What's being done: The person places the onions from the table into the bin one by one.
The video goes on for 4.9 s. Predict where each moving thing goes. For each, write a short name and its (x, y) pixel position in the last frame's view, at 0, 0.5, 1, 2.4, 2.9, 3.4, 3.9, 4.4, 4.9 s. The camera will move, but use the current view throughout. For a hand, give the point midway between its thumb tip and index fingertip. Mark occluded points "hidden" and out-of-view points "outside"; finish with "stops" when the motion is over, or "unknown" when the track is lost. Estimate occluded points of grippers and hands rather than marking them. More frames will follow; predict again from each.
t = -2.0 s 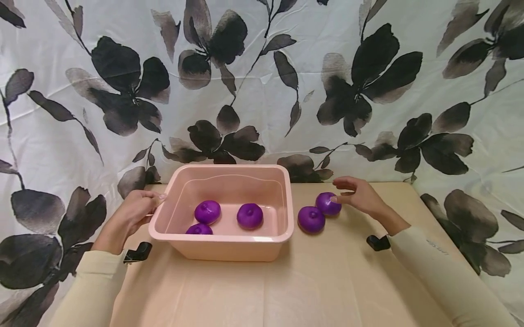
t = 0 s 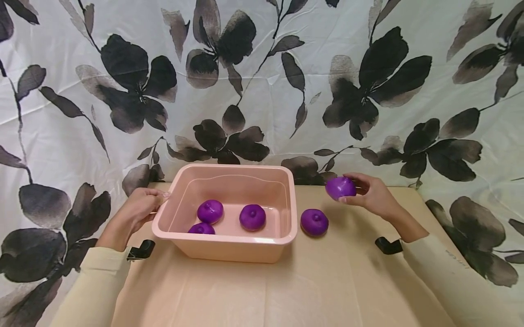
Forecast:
purple onion: (341, 188) (322, 183) (289, 184) (228, 189) (216, 188) (220, 203) (222, 217) (222, 223) (232, 230)
right hand: (348, 187) (329, 182) (295, 185) (233, 190) (221, 190) (226, 206) (228, 220) (229, 225) (227, 224)

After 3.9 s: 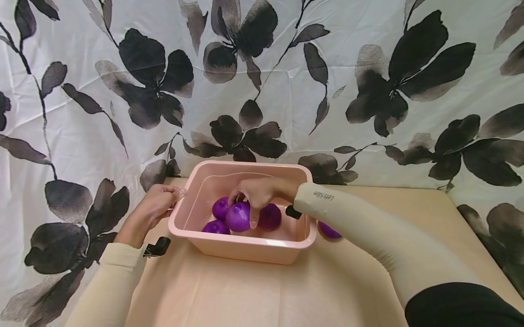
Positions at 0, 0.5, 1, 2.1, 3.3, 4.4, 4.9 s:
purple onion: (239, 216) (238, 222) (247, 230) stops
purple onion: (330, 231) (330, 231) (330, 231) (330, 231) (333, 224) (347, 212) (351, 209)
right hand: (245, 219) (246, 224) (244, 223) (321, 184) (338, 225) (351, 214) (356, 210)

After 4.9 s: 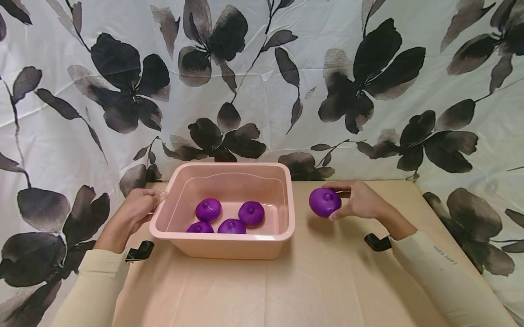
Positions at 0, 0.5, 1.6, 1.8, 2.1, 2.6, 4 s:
purple onion: (324, 203) (326, 199) (312, 203) (308, 202) (303, 204) (296, 197) (267, 206)
right hand: (331, 204) (334, 200) (323, 203) (318, 203) (313, 204) (304, 198) (274, 209)

